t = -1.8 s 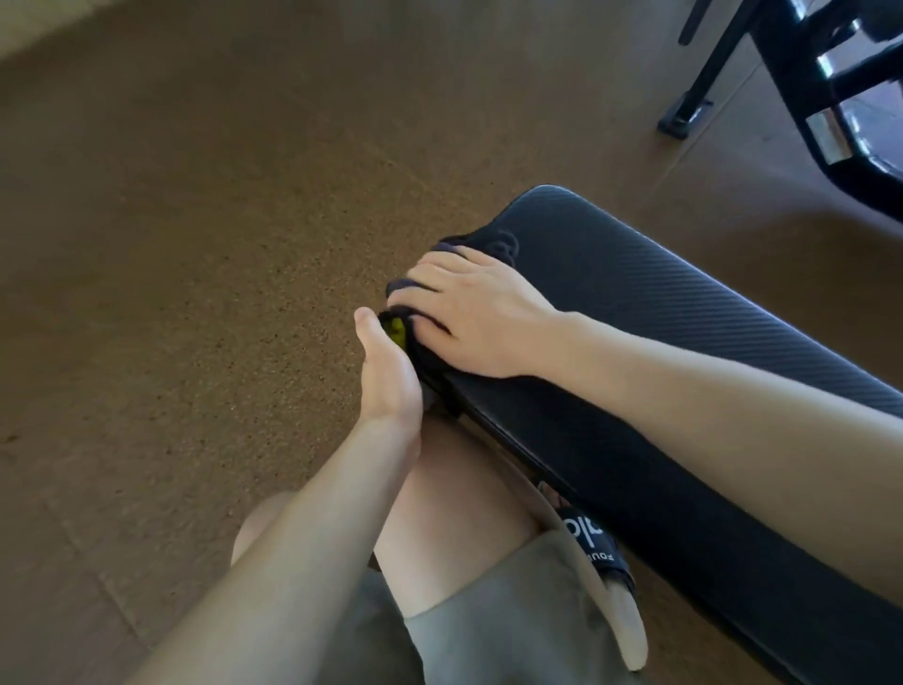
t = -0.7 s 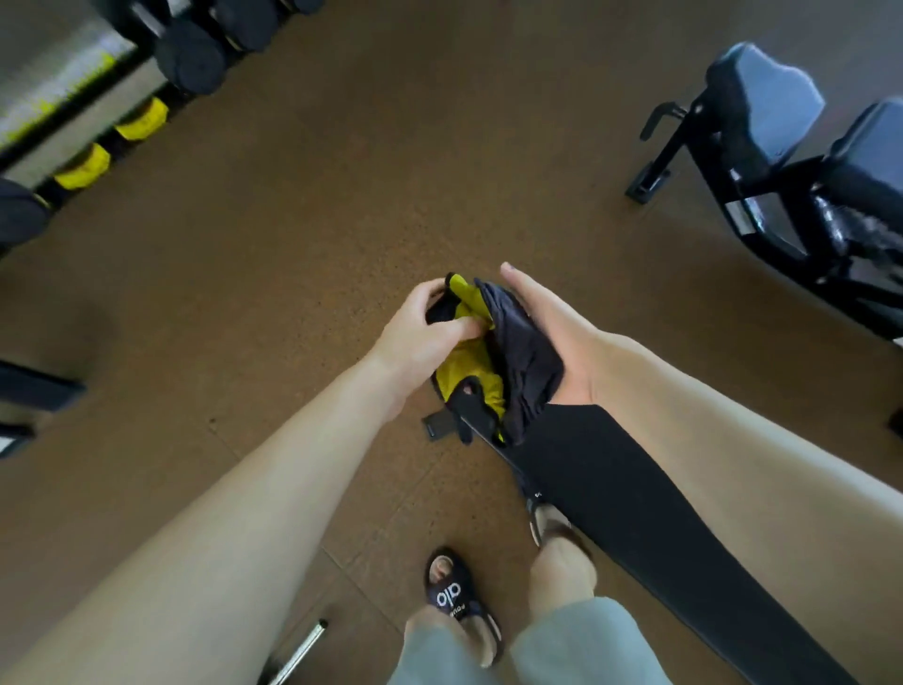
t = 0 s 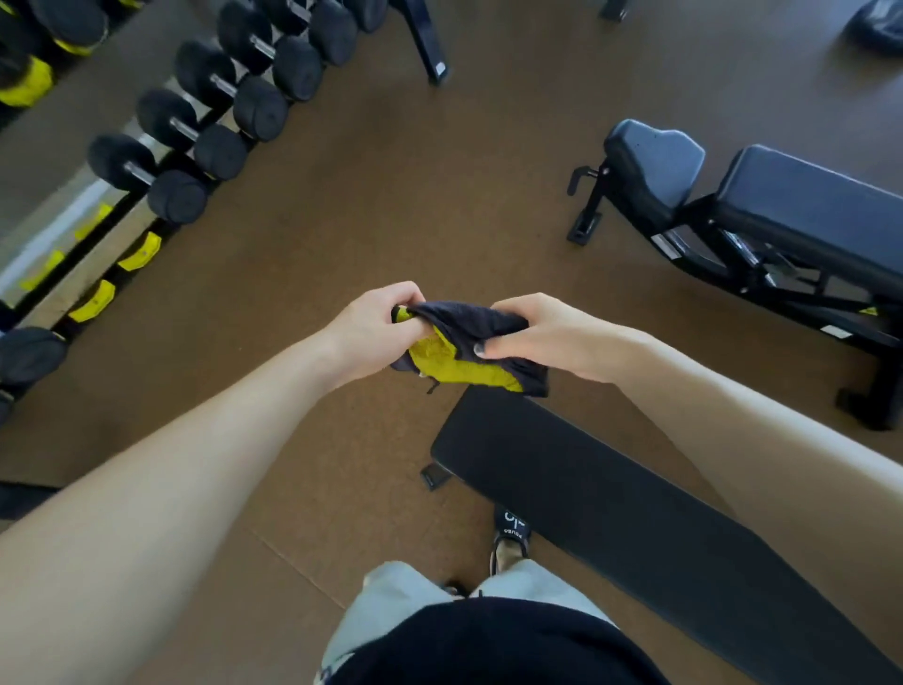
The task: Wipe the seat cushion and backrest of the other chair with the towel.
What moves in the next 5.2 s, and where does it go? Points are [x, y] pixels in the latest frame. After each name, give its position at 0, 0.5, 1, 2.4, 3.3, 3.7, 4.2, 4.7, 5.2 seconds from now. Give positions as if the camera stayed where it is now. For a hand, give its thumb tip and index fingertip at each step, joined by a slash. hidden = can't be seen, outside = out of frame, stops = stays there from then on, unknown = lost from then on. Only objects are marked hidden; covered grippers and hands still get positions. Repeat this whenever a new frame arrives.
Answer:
dark gray and yellow towel: [466, 347] [431, 229] [361, 128] [615, 40] [639, 149] [640, 155] [650, 159] [645, 161] [647, 165]
left hand: [424, 319]/[421, 326] [397, 189]/[402, 180] [321, 98]/[326, 99] [612, 19]/[616, 12] [646, 155]/[663, 155] [651, 157]/[666, 152] [661, 162]/[675, 154] [658, 159]/[673, 155] [658, 169]/[674, 171]
right hand: [480, 352]/[478, 346] [462, 227]/[459, 231] [387, 136]/[381, 137] [625, 59]/[619, 54] [665, 164]/[671, 173] [662, 166]/[675, 170] [662, 175]/[666, 180] [672, 177]/[670, 181] [675, 181]/[677, 186]

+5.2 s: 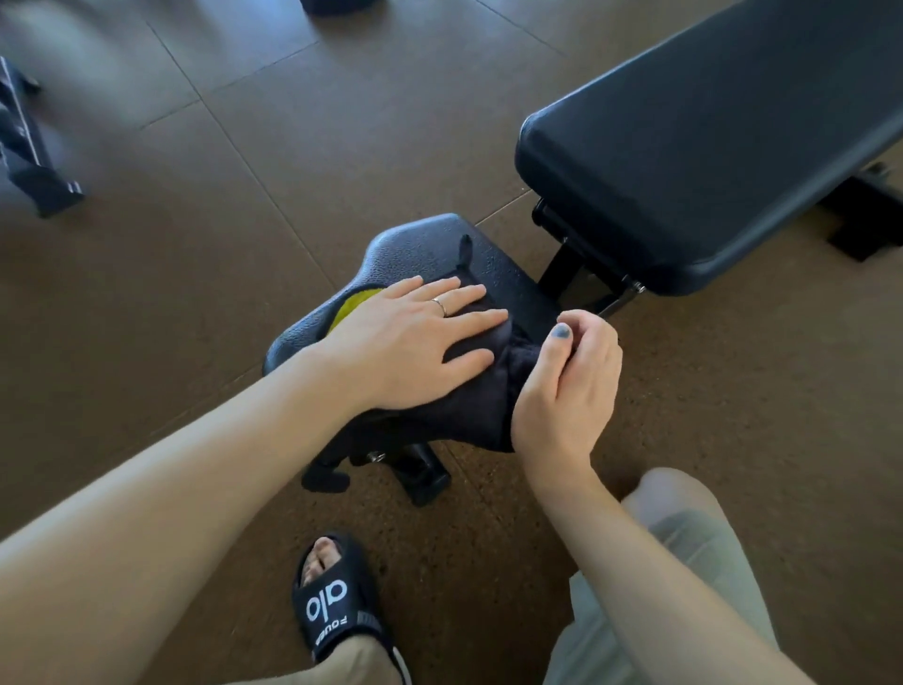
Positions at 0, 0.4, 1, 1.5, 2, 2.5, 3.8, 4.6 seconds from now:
dark gray and yellow towel: [449, 356] [450, 258] [343, 334] [385, 302] [480, 257] [500, 396] [546, 370] [495, 371]
left hand: [492, 344]/[505, 301] [455, 236]/[445, 211] [333, 295]/[328, 306] [375, 273]/[349, 283] [526, 251]/[508, 256] [528, 425]/[534, 376] [595, 408]/[611, 363] [551, 378]/[552, 321]
right hand: [571, 328]/[560, 319] [550, 331]/[554, 313] [543, 331]/[539, 317] [594, 318]/[583, 305] [617, 313]/[606, 299] [630, 344]/[580, 342] [652, 375]/[605, 371] [600, 341]/[607, 343]

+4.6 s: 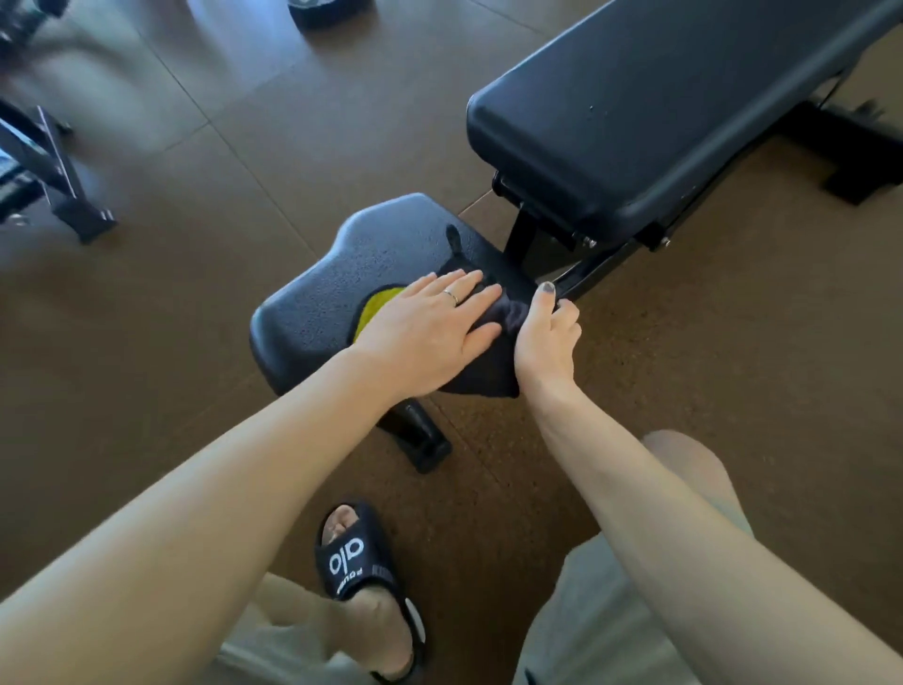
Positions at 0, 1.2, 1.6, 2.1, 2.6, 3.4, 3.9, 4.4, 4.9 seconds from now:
dark gray and yellow towel: [451, 322] [493, 288] [517, 272] outside [631, 99] [618, 129] [611, 115] [607, 96] [567, 71]
left hand: [498, 322]/[501, 275] [521, 268]/[536, 255] [536, 243]/[520, 268] outside [679, 106]/[688, 58] [658, 134]/[670, 97] [649, 124]/[661, 85] [649, 107]/[658, 67] [586, 40]/[586, 22]
right hand: [546, 288]/[562, 294] [564, 296]/[541, 292] [562, 247]/[536, 268] outside [742, 100]/[742, 111] [725, 126]/[759, 135] [708, 129]/[759, 127] [709, 128]/[758, 121] [713, 137]/[758, 124]

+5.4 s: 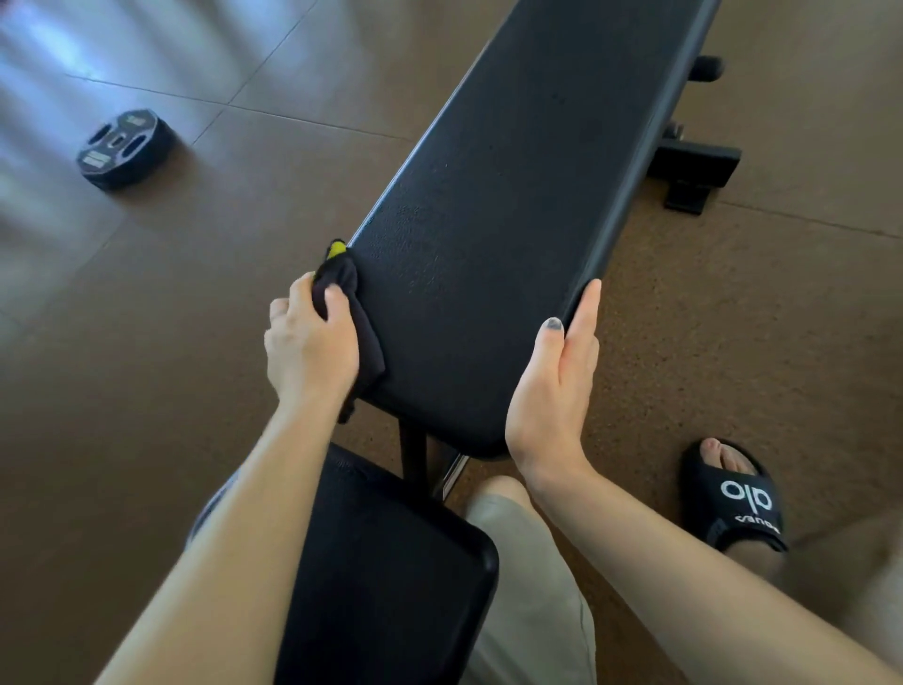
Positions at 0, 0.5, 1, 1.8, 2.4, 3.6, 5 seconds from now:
dark gray and yellow towel: [343, 322] [421, 329] [491, 352] [548, 174] [533, 156] [440, 153] [601, 137]
left hand: [319, 285]/[314, 277] [468, 357]/[443, 308] [547, 378]/[530, 309] [595, 167]/[577, 129] [584, 146]/[554, 117] [454, 129]/[432, 113] [648, 158]/[635, 109]
right hand: [560, 320]/[600, 281] [558, 321]/[597, 283] [633, 260]/[610, 253] [656, 123]/[659, 134] [643, 131]/[670, 131] [663, 133]/[672, 125] [718, 60]/[684, 76]

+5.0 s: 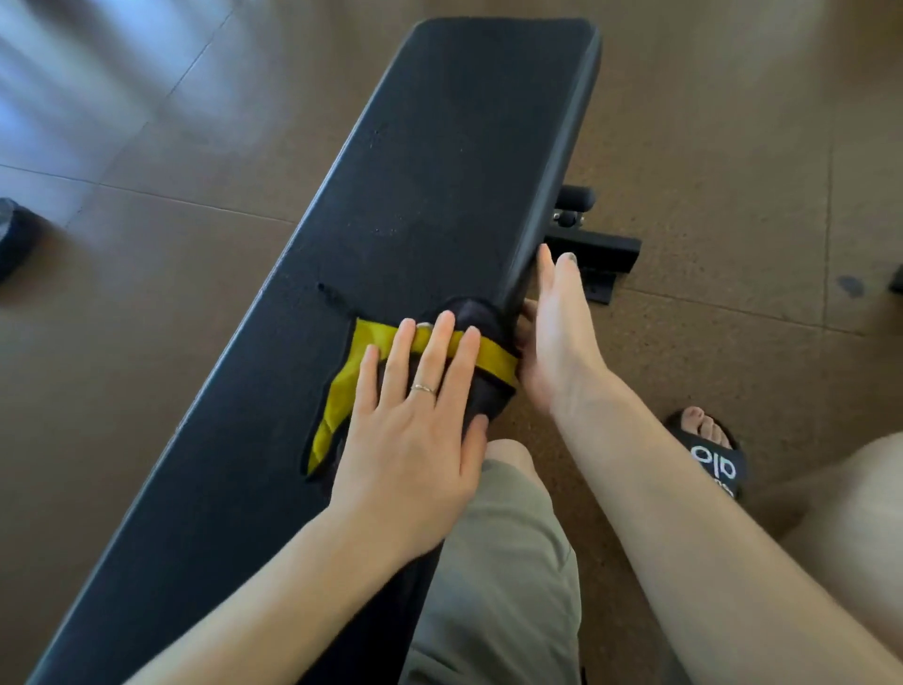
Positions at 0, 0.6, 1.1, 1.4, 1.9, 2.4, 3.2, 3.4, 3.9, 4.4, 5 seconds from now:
dark gray and yellow towel: [419, 381] [390, 380] [348, 334] [348, 202] [292, 288] [407, 342] [480, 124] [489, 86] [481, 169] [509, 106] [513, 65]
left hand: [475, 414]/[462, 333] [458, 417]/[454, 340] [391, 361]/[395, 297] [346, 182]/[333, 152] [307, 264]/[276, 227] [462, 363]/[442, 291] [520, 130]/[499, 94] [531, 88]/[513, 58] [526, 189]/[513, 145] [560, 109]/[545, 66] [550, 71]/[545, 44]
right hand: [558, 258]/[534, 251] [523, 257]/[541, 249] [522, 265]/[548, 247] [524, 265]/[549, 243] [522, 268]/[548, 247] [544, 254]/[517, 249] [566, 93]/[589, 97] [565, 105]/[585, 110] [581, 60]/[562, 114] [624, 54]/[598, 68] [600, 38]/[587, 69]

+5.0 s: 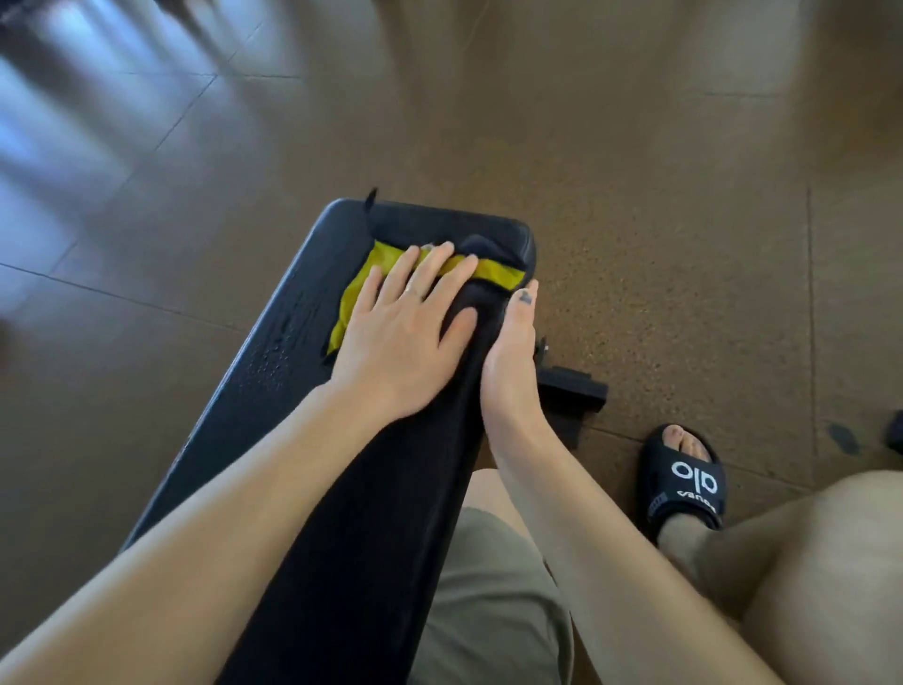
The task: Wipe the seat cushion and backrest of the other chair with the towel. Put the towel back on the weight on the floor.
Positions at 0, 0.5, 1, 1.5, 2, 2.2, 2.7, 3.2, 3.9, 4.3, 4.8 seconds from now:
dark gray and yellow towel: [426, 290] [407, 268] [450, 233] [271, 413] [328, 359] [350, 274] [493, 264] [415, 457] [534, 186] outside hidden
left hand: [466, 306]/[466, 257] [451, 283]/[448, 234] [482, 212]/[482, 211] [308, 423]/[303, 368] [374, 386]/[373, 327] [390, 277]/[386, 234] [535, 297]/[545, 268] [452, 523]/[483, 475] [540, 149]/[538, 176] outside unknown
right hand: [522, 278]/[520, 275] [511, 300]/[541, 277] [515, 298]/[540, 273] [514, 302]/[536, 279] [518, 305]/[538, 281] [521, 301]/[538, 279] [583, 297]/[524, 291] [545, 284]/[516, 290] [630, 164]/[611, 201] unknown

